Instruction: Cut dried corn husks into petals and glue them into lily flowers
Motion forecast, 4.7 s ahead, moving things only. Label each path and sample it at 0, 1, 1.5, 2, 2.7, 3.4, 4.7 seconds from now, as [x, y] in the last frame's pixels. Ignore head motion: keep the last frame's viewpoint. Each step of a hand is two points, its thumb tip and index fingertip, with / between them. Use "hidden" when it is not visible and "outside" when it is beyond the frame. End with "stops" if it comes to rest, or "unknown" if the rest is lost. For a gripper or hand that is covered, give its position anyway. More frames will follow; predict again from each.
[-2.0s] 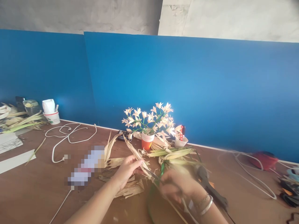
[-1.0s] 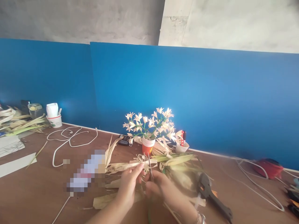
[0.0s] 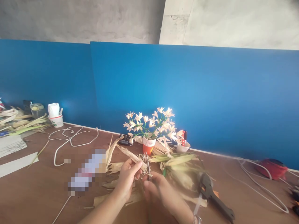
metal scissors: [149, 170] [148, 171] [147, 172] [147, 172] [147, 175] [146, 176] [146, 178]
left hand: [143, 162]/[140, 165] [143, 162]/[139, 165] [139, 157]/[136, 162] [139, 156]/[137, 161] [138, 156]/[136, 161] [139, 156]/[136, 161] [139, 156]/[136, 163]
right hand: [143, 181]/[144, 184] [143, 180]/[146, 187] [143, 181]/[148, 188] [142, 184]/[151, 191] [141, 186]/[149, 193] [142, 187]/[148, 194] [143, 189]/[150, 196]

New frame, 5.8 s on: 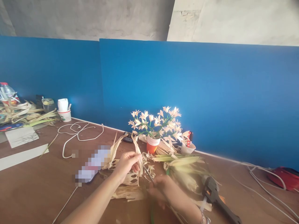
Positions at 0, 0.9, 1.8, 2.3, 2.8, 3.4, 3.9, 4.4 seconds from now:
right hand: [147, 192]/[153, 198] [149, 196]/[153, 201] [152, 192]/[158, 201] [148, 192]/[155, 197] [150, 189]/[155, 197] [150, 187]/[155, 192] [149, 186]/[153, 190] [151, 188]/[154, 192]

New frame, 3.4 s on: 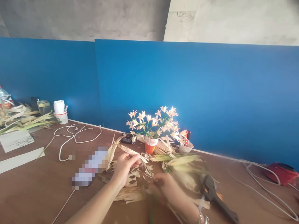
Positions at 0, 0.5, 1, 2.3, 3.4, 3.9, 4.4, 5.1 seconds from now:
dried corn husk strip: [133, 154] [133, 156] [132, 154] [136, 154] [139, 157] [139, 157] [137, 155] [134, 156]
left hand: [140, 155]/[138, 157] [142, 156]/[141, 159] [139, 155]/[137, 156] [142, 160]/[142, 154] [144, 163]/[145, 160] [145, 164]/[144, 162] [145, 164]/[144, 163] [141, 157]/[138, 158]
right hand: [149, 187]/[153, 192] [148, 186]/[152, 190] [149, 188]/[153, 192] [152, 189]/[155, 195] [157, 195]/[157, 198] [158, 197]/[158, 200] [159, 198]/[160, 201] [156, 192]/[160, 196]

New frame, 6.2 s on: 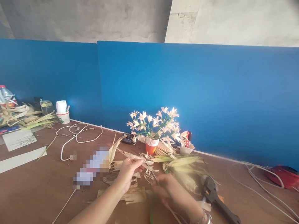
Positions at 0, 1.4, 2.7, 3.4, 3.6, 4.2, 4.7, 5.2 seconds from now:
dried corn husk strip: [135, 158] [131, 162] [129, 163] [131, 162] stops
right hand: [153, 190]/[154, 194] [151, 188]/[159, 194] [151, 188]/[155, 194] [153, 184]/[153, 190] [155, 183]/[152, 185] [159, 180]/[153, 178] [157, 181]/[152, 181] [163, 179]/[155, 172]

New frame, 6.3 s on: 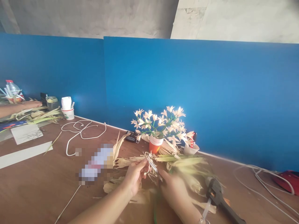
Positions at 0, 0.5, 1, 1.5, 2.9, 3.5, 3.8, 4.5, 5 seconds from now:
dried corn husk strip: [135, 161] [136, 161] [136, 161] [136, 161] [146, 164] [146, 163] [146, 161] stops
left hand: [148, 158]/[148, 163] [149, 159]/[148, 162] [149, 159]/[149, 163] [149, 159]/[148, 161] [154, 163]/[151, 169] [154, 163]/[151, 171] [151, 160]/[147, 165] [150, 163]/[146, 151] [149, 163]/[146, 150]
right hand: [164, 179]/[158, 175] [166, 181]/[159, 175] [165, 180]/[159, 175] [166, 182]/[159, 175] [150, 177]/[153, 182] [151, 177]/[150, 181] [152, 176]/[155, 182] [150, 181]/[154, 186] [151, 183]/[154, 187]

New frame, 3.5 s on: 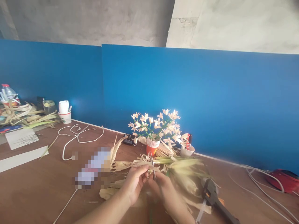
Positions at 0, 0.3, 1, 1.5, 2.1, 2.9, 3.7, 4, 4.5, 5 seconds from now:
metal scissors: [154, 171] [154, 171] [152, 172] [152, 172] [152, 173] [150, 175] [150, 178] [150, 179] [150, 180] [149, 182]
left hand: [150, 165]/[148, 173] [147, 162]/[144, 168] [146, 165]/[143, 153] [146, 165]/[143, 153] [143, 158]/[142, 156] [143, 157]/[144, 153] [143, 157]/[145, 154] [142, 158]/[145, 154] [141, 157]/[140, 159] [142, 157]/[140, 161]
right hand: [147, 179]/[147, 183] [148, 178]/[151, 184] [147, 182]/[150, 188] [147, 185]/[151, 189] [147, 181]/[150, 187] [145, 184]/[150, 193] [148, 189]/[149, 195] [150, 193]/[152, 199] [148, 194]/[149, 197] [148, 196]/[149, 197]

